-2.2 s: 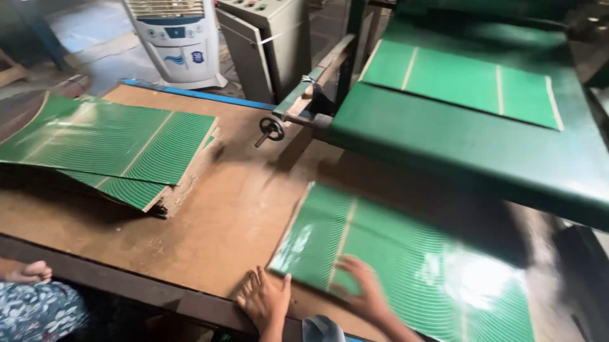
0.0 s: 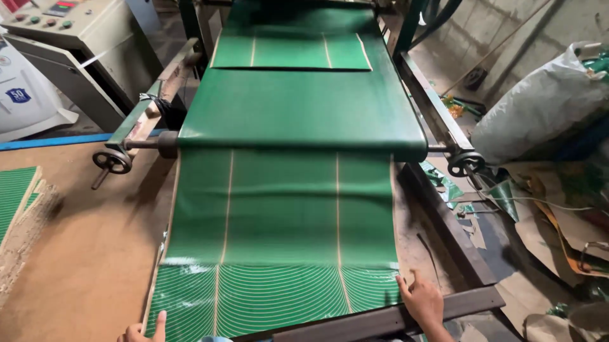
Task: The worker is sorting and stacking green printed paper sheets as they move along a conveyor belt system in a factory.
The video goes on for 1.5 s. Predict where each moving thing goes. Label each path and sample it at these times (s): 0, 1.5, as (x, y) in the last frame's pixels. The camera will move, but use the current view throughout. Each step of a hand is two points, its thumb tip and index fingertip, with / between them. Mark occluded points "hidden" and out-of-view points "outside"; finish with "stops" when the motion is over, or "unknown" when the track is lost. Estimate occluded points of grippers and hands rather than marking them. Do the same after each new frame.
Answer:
right hand: (398, 277)/(411, 273) (402, 276)/(423, 259)

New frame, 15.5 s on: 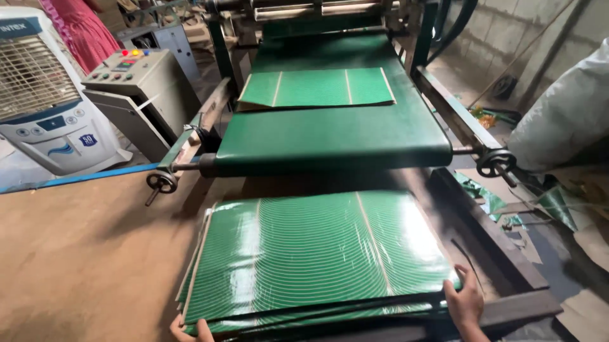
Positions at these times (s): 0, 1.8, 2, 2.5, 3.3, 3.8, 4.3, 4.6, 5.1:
stack of green printed sheets: (316, 258) (318, 253) (324, 258) (316, 259) (309, 262) (314, 266) (314, 262) (314, 258) (305, 264)
right hand: (444, 280)/(459, 264) (448, 274)/(457, 262) (457, 270)/(466, 259) (451, 272)/(463, 267) (447, 276)/(463, 271) stops

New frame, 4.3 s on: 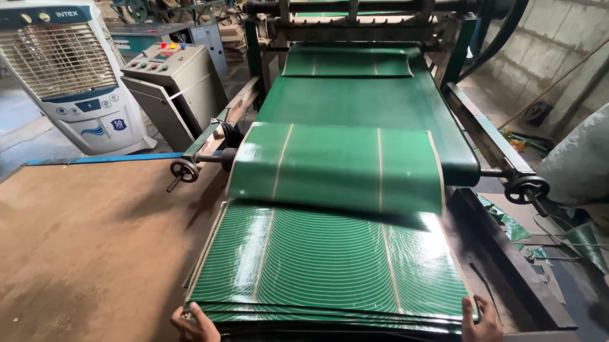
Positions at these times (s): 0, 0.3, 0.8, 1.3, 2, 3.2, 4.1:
left hand: (192, 304)/(179, 309) (199, 300)/(179, 303) (210, 299)/(170, 303) (202, 303)/(178, 301) (203, 296)/(176, 302) (201, 294)/(179, 295) (205, 296)/(177, 298)

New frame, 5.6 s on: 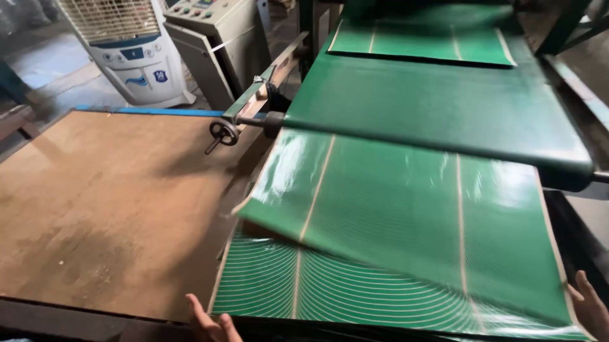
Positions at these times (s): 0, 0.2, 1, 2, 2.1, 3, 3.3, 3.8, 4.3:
stack of green printed sheets: (381, 290) (375, 256) (89, 193) stops
left hand: (222, 312)/(191, 297) (242, 327)/(201, 301) (269, 293)/(238, 274) (233, 288)/(205, 268) (230, 290)/(213, 270) (250, 276)/(231, 280) (254, 275)/(214, 267) (263, 278)/(223, 263) (253, 273)/(215, 265)
right hand: (582, 270)/(546, 275) (532, 266)/(525, 262) (285, 280)/(281, 250) (490, 322)/(512, 299) (494, 316)/(517, 301) (493, 307)/(519, 307) (497, 305)/(537, 296) (501, 306)/(532, 301) (495, 313)/(530, 305)

